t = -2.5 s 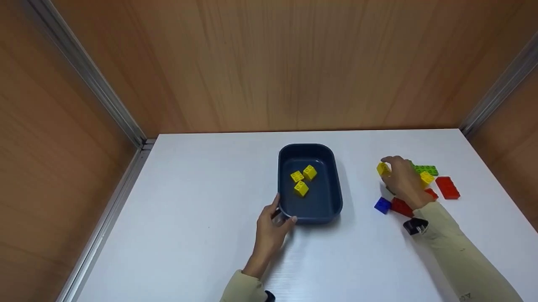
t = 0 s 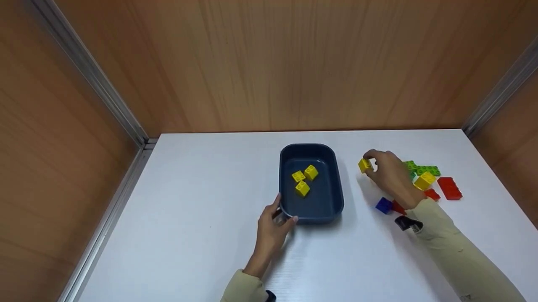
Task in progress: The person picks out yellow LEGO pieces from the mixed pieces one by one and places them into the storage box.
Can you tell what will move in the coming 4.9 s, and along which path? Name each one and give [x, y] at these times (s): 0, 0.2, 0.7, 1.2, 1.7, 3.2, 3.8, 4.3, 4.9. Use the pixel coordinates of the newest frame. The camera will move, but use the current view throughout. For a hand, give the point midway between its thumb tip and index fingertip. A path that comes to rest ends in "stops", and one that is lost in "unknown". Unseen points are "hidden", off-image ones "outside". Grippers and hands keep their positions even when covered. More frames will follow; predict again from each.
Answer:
small yellow square brick: hidden [361, 165] [349, 163] [336, 162] [325, 165] [315, 183] [316, 185] stops

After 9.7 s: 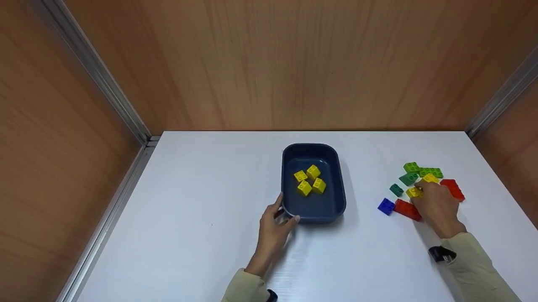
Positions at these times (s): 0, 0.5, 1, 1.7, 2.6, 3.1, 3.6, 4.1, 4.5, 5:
yellow rectangular brick: [415, 193] [412, 189] [400, 186] [382, 188] [368, 184] [362, 180] [352, 180] [335, 178] [324, 176] [314, 177]
right hand: [411, 194] [406, 191] [395, 186] [377, 188] [362, 182] [354, 177] [343, 176] [326, 176] [316, 177] [306, 178]

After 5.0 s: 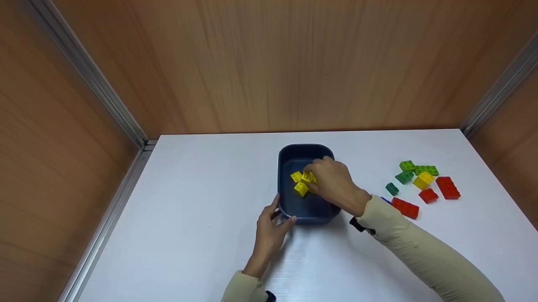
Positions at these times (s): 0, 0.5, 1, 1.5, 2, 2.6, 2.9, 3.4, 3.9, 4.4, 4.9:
yellow rectangular brick: [309, 178] [299, 179] [295, 186] [294, 192] [294, 199] [294, 204] [296, 205] [302, 205] stops
right hand: [302, 179] [296, 179] [290, 186] [290, 191] [288, 196] [289, 200] [292, 201] [299, 196] [322, 180] [344, 174] [373, 173]

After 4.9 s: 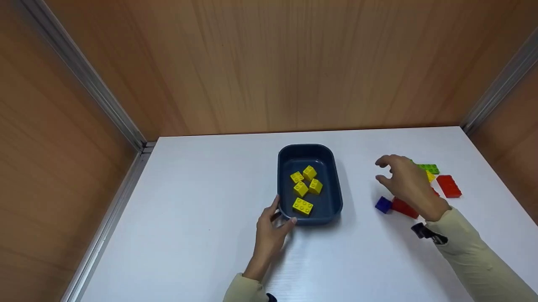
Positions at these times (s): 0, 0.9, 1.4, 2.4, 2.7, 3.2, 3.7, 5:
tall yellow brick: [430, 176] [430, 176] [430, 176] [423, 179] [424, 179] [423, 179] [422, 178] [384, 171]
right hand: [373, 172] [410, 175] [419, 178] [424, 181] [424, 179] [423, 178] [422, 177] [383, 170]

